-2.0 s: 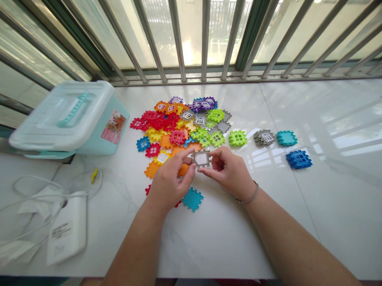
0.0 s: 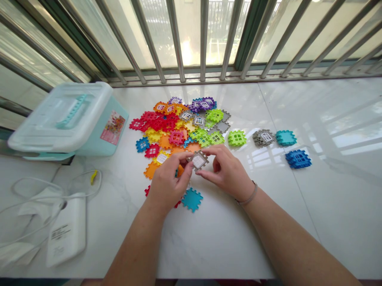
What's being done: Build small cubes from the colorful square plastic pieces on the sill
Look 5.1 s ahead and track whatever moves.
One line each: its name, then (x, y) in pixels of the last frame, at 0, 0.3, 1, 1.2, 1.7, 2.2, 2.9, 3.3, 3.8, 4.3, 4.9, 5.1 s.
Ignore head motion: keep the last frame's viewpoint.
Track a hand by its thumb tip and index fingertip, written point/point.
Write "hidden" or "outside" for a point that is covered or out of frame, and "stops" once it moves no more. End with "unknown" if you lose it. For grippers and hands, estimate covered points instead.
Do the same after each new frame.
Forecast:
gray square frame tile: (199, 161) (199, 161) (240, 132) (272, 123) (268, 133) (264, 135) stops
solid orange square tile: hidden hidden (183, 168) (183, 168) (183, 168) (183, 168) (183, 168) (183, 168) (183, 168) (185, 167) (213, 160) (216, 159)
left hand: (191, 164)/(191, 155) (191, 165)/(190, 153) (123, 177)/(130, 165) (131, 177)/(132, 168) (138, 170)/(130, 165) (138, 170)/(131, 166) (137, 169)/(130, 164) (138, 158)/(128, 159) (135, 160)/(129, 158) (140, 168)/(134, 165) stops
right hand: (197, 172)/(202, 154) (198, 171)/(203, 155) (238, 146)/(250, 128) (273, 135)/(282, 120) (273, 142)/(277, 130) (271, 143)/(273, 132) (272, 142)/(276, 132) (251, 162)/(250, 151) (212, 182)/(202, 172) (203, 183)/(188, 172) (218, 166)/(221, 165) (220, 164)/(223, 164)

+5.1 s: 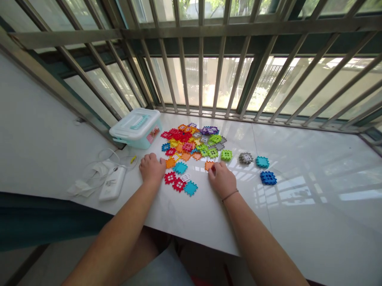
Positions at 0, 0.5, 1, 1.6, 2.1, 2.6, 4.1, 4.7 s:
right hand: (211, 169)/(213, 171) (210, 168)/(212, 169) (208, 168)/(211, 160) stops

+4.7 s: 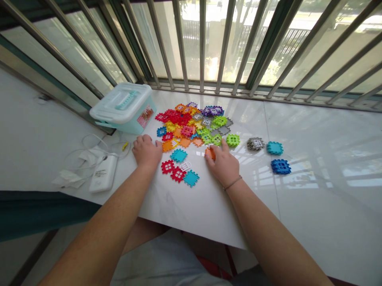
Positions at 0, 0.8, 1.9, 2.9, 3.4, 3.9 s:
lime green window tile: (217, 139) (218, 138) (193, 148) (193, 163) stops
right hand: (207, 154)/(212, 147) (208, 154)/(216, 143) (198, 164)/(192, 156) (196, 169)/(195, 168) (196, 170)/(196, 168) (199, 166)/(196, 166)

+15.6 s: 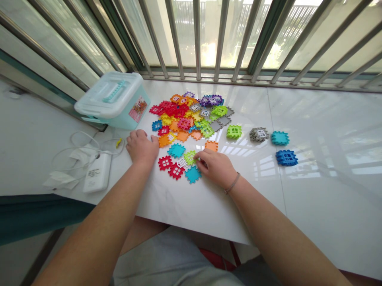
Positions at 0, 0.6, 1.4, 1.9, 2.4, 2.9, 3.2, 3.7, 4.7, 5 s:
right hand: (199, 161)/(195, 160) (198, 161)/(195, 160) (198, 161)/(195, 160) (198, 162)/(196, 160) (198, 163)/(198, 164) (193, 167)/(199, 165) (192, 172)/(196, 163) (196, 166)/(197, 166) (193, 173)/(197, 171) (191, 176)/(196, 169)

